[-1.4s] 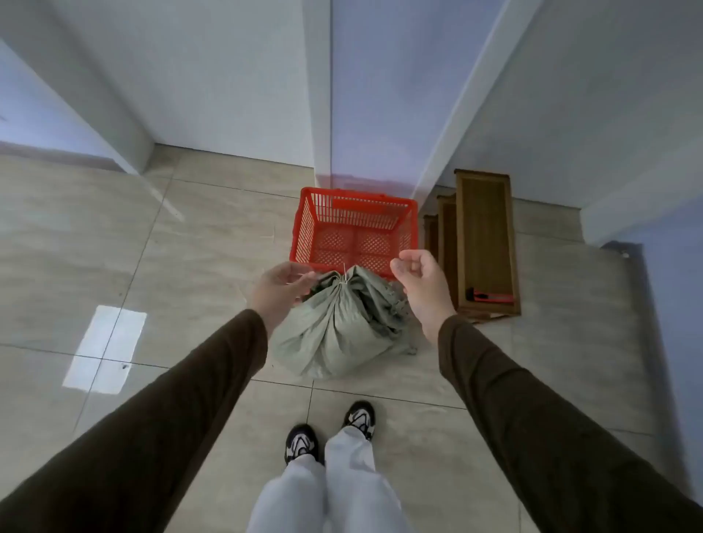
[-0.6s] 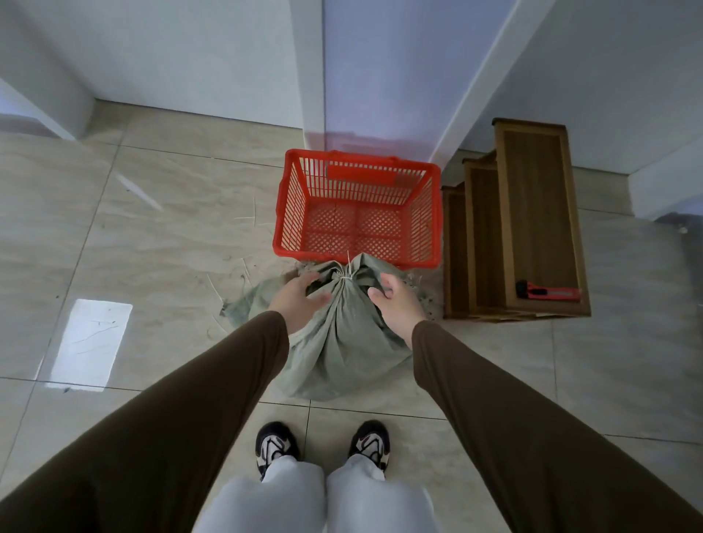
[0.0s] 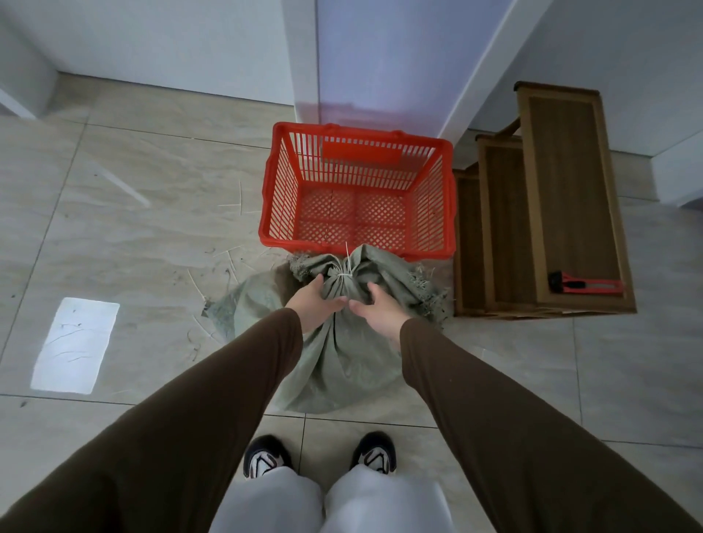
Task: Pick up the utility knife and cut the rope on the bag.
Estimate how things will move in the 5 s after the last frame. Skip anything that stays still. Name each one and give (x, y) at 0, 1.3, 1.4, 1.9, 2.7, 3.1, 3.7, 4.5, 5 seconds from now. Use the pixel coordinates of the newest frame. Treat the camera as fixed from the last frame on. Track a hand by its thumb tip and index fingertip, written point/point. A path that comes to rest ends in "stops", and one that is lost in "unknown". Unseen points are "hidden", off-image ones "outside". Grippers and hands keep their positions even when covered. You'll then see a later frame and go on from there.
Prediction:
red utility knife: (585, 285) (596, 286) (596, 286) (592, 274) (475, 285) (425, 327) (411, 301) (372, 288) (361, 310)
gray-green woven sack: (335, 335) (335, 335) (335, 335) (335, 335) (335, 335) (335, 335) (335, 335) (333, 353) (331, 345)
left hand: (348, 296)/(317, 273) (577, 291)/(582, 275) (574, 294)/(576, 280) (589, 296)/(595, 277) (468, 323)/(474, 277) (415, 379)/(418, 329) (341, 319)/(329, 292) (351, 306)/(354, 314) (339, 309)/(334, 294)
right hand: (349, 296)/(369, 278) (589, 299)/(584, 285) (592, 298)/(585, 284) (597, 291)/(585, 279) (473, 305)/(473, 277) (418, 354)/(415, 329) (399, 310)/(395, 314) (362, 300)/(355, 293) (361, 330)/(372, 333)

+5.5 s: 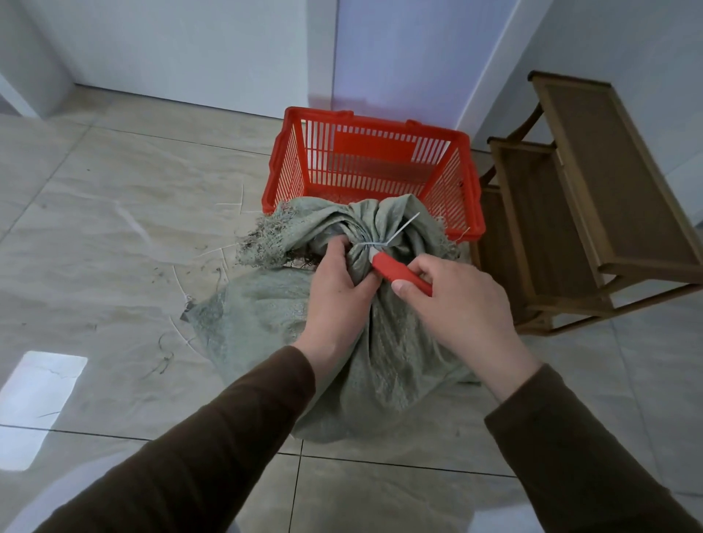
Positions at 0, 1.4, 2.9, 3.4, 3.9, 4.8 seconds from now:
red utility knife: (402, 275) (412, 272) (409, 271) (423, 268) (438, 258) (432, 251)
white zip tie: (379, 243) (379, 243) (379, 243) (379, 243) (379, 243) (367, 227)
left hand: (379, 268)/(366, 250) (367, 277)/(365, 267) (373, 248)/(368, 247) (388, 265)/(378, 263) (391, 260)/(391, 273) (380, 238)/(383, 267)
right hand: (394, 276)/(404, 276) (407, 275)/(409, 274) (403, 271)/(412, 285) (418, 266)/(431, 283) (426, 258)/(441, 284) (391, 252)/(411, 255)

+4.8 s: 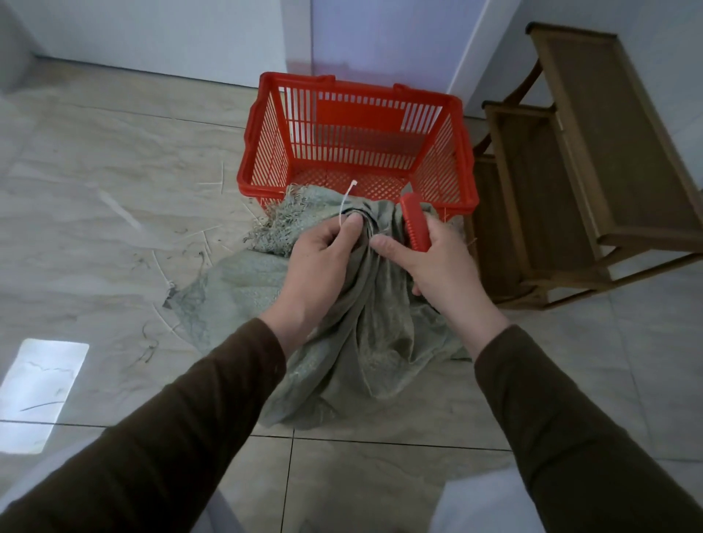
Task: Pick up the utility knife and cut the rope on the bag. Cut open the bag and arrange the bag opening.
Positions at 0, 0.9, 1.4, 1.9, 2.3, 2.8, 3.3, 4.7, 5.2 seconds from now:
red utility knife: (416, 227) (413, 233) (392, 240) (487, 244) (488, 174) (538, 186) (555, 138) hidden hidden
gray-green woven sack: (351, 313) (317, 305) (325, 302) (347, 269) (363, 282) (372, 299) (407, 300) hidden hidden
white zip tie: (344, 202) (189, 268) (138, 290) stops
left hand: (359, 214)/(364, 246) (248, 223)/(210, 201) (324, 210)/(325, 216) (309, 248)/(333, 222) (280, 114)/(272, 98) (402, 144)/(415, 148) (433, 31)/(452, 111) unknown
right hand: (371, 230)/(395, 232) (370, 232)/(396, 210) (352, 221)/(362, 204) (481, 166)/(439, 183) (434, 199)/(438, 186) (470, 179)/(461, 183) (490, 121)/(485, 157) unknown

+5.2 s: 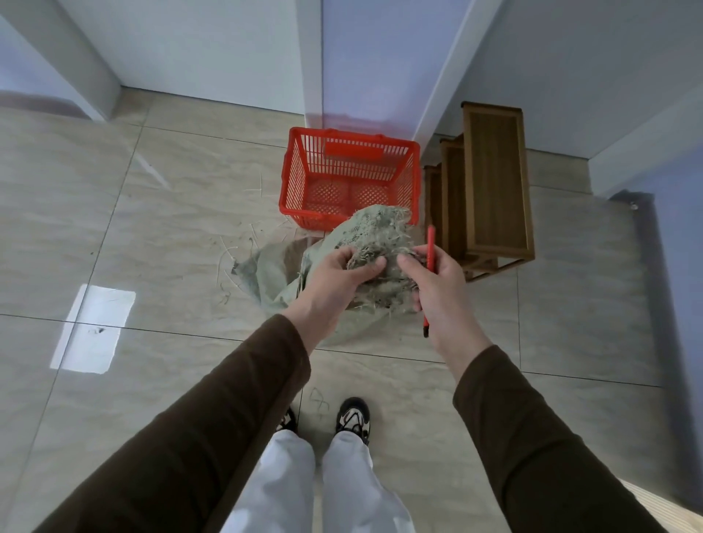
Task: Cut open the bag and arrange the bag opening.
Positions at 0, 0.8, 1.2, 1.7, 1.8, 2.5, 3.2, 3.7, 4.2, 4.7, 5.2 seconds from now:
red utility knife: (429, 275) (468, 221) (424, 265) (434, 265) (434, 267) (445, 262) (449, 286) (450, 263) (459, 306) (471, 348) (436, 323)
gray-green woven sack: (346, 269) (359, 249) (363, 244) (366, 250) (367, 251) (371, 262) (369, 259) (373, 269) (393, 271) (372, 276) (366, 285)
left hand: (388, 262)/(382, 259) (382, 240)/(386, 245) (389, 233)/(397, 239) (395, 243)/(402, 250) (396, 244)/(403, 251) (416, 268)/(412, 284) (395, 239)/(403, 244) (366, 247)/(380, 254) (405, 274)/(380, 210) (328, 268)/(335, 268) (344, 291)/(349, 275)
right hand: (399, 251)/(405, 252) (471, 220)/(473, 219) (422, 261)/(417, 251) (432, 265)/(426, 252) (433, 267)/(426, 255) (441, 263)/(438, 244) (439, 286)/(443, 292) (425, 265)/(435, 252) (428, 273)/(433, 275) (461, 306)/(462, 308) (398, 267)/(413, 281)

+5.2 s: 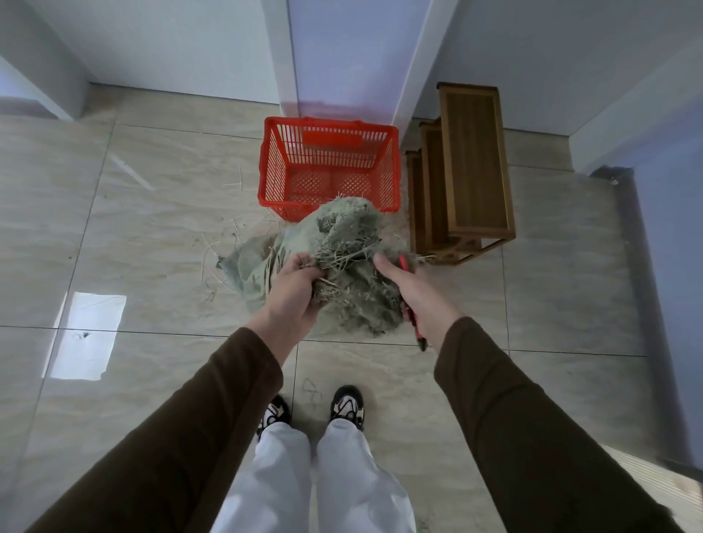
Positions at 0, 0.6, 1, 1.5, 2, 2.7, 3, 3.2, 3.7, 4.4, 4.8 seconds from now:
red utility knife: (412, 303) (418, 317) (440, 248) (433, 272) (418, 269) (382, 249) (410, 249) (418, 244) (409, 248) (362, 263) (378, 273)
gray-green woven sack: (341, 269) (333, 277) (334, 287) (320, 277) (332, 287) (338, 289) (341, 290) (339, 292) (340, 301) (330, 308) (326, 292)
left hand: (319, 277)/(323, 261) (254, 272)/(261, 265) (269, 240)/(307, 247) (214, 244)/(249, 247) (300, 245)/(260, 190) (334, 250)/(334, 238) (302, 254)/(309, 250) (284, 257)/(294, 246) (310, 269)/(315, 258) (315, 245)/(325, 266) (323, 266)/(325, 258)
right hand: (369, 249)/(389, 264) (407, 291)/(400, 285) (390, 251)/(428, 214) (403, 230)/(404, 236) (381, 241)/(390, 248) (362, 253)/(362, 247) (385, 237)/(387, 249) (398, 236)/(400, 253) (376, 249)/(379, 259) (321, 282)/(349, 270) (334, 265)/(341, 234)

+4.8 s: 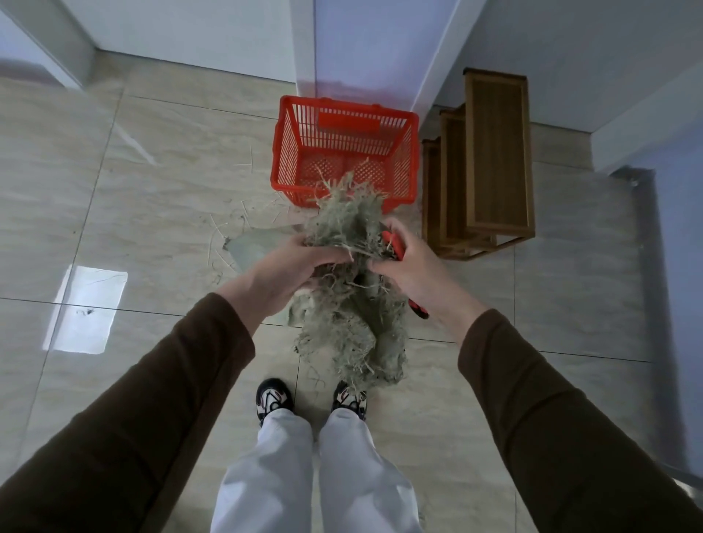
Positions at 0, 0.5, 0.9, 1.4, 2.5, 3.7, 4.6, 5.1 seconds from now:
red utility knife: (404, 269) (425, 265) (455, 261) (442, 225) (473, 191) (464, 193) (390, 234) (423, 214)
gray-green woven sack: (349, 286) (352, 287) (350, 283) (346, 267) (350, 234) (340, 197) (348, 166) (376, 211)
left hand: (348, 259)/(350, 250) (319, 236)/(333, 244) (299, 241)/(305, 254) (309, 214)/(316, 226) (290, 207)/(305, 229) (334, 185)/(338, 180) (316, 283)/(301, 254) (355, 212)/(366, 204)
right hand: (360, 258)/(367, 226) (389, 225)/(392, 238) (412, 216)/(416, 230) (407, 178)/(414, 199) (453, 164)/(455, 160) (439, 152)/(446, 148) (361, 169)/(354, 172) (367, 185)/(394, 161)

